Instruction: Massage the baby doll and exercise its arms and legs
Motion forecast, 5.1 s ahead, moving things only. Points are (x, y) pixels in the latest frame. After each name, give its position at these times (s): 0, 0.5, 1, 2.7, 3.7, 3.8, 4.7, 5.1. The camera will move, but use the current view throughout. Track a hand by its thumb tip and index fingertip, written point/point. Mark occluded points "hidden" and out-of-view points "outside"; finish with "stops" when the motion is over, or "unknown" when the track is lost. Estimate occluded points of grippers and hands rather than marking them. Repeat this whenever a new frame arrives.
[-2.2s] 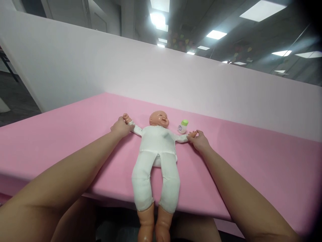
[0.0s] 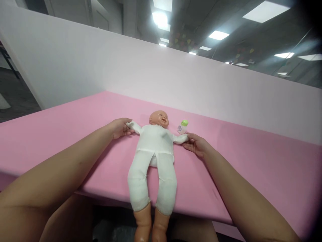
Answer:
left hand: (132, 121)/(133, 122) (139, 125)/(137, 113) (151, 143)/(157, 137) (137, 125)/(133, 117) (148, 136)/(153, 127) (149, 137)/(155, 125) (131, 117)/(117, 107) (140, 128)/(136, 118)

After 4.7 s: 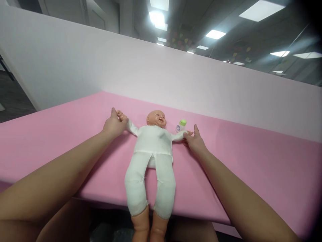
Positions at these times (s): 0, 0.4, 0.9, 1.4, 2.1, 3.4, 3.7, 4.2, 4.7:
left hand: (128, 117)/(114, 108) (137, 129)/(133, 119) (143, 132)/(141, 120) (148, 141)/(152, 126) (144, 129)/(144, 123) (136, 123)/(134, 115) (150, 137)/(153, 132) (147, 133)/(148, 128) (125, 118)/(119, 113)

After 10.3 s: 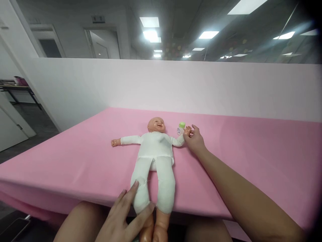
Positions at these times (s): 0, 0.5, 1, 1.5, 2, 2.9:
left hand: (146, 233)/(151, 203) (134, 176)/(133, 163) (150, 144)/(148, 138) (132, 185)/(131, 169) (124, 209)/(126, 189) (150, 146)/(146, 139)
right hand: (184, 134)/(192, 125) (170, 140)/(168, 129) (166, 144)/(158, 140) (186, 131)/(189, 125) (188, 134)/(195, 128) (169, 143)/(165, 140)

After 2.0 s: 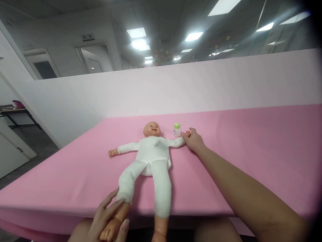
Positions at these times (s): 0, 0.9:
left hand: (124, 221)/(125, 200) (146, 153)/(142, 146)
right hand: (184, 134)/(190, 128) (166, 147)/(161, 144)

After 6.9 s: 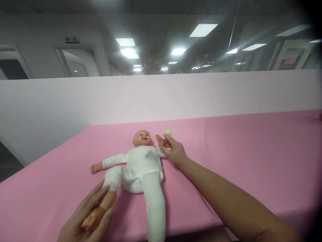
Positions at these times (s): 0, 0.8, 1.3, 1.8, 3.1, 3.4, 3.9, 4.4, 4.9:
baby doll in white outfit: (143, 170) (144, 170) (143, 172) (143, 171) (140, 180) (143, 176) (143, 174) stops
left hand: (108, 211)/(104, 186) (125, 179)/(121, 165) unknown
right hand: (162, 147)/(163, 135) (161, 151)/(158, 142) (174, 145)/(177, 141) (163, 147)/(166, 136) unknown

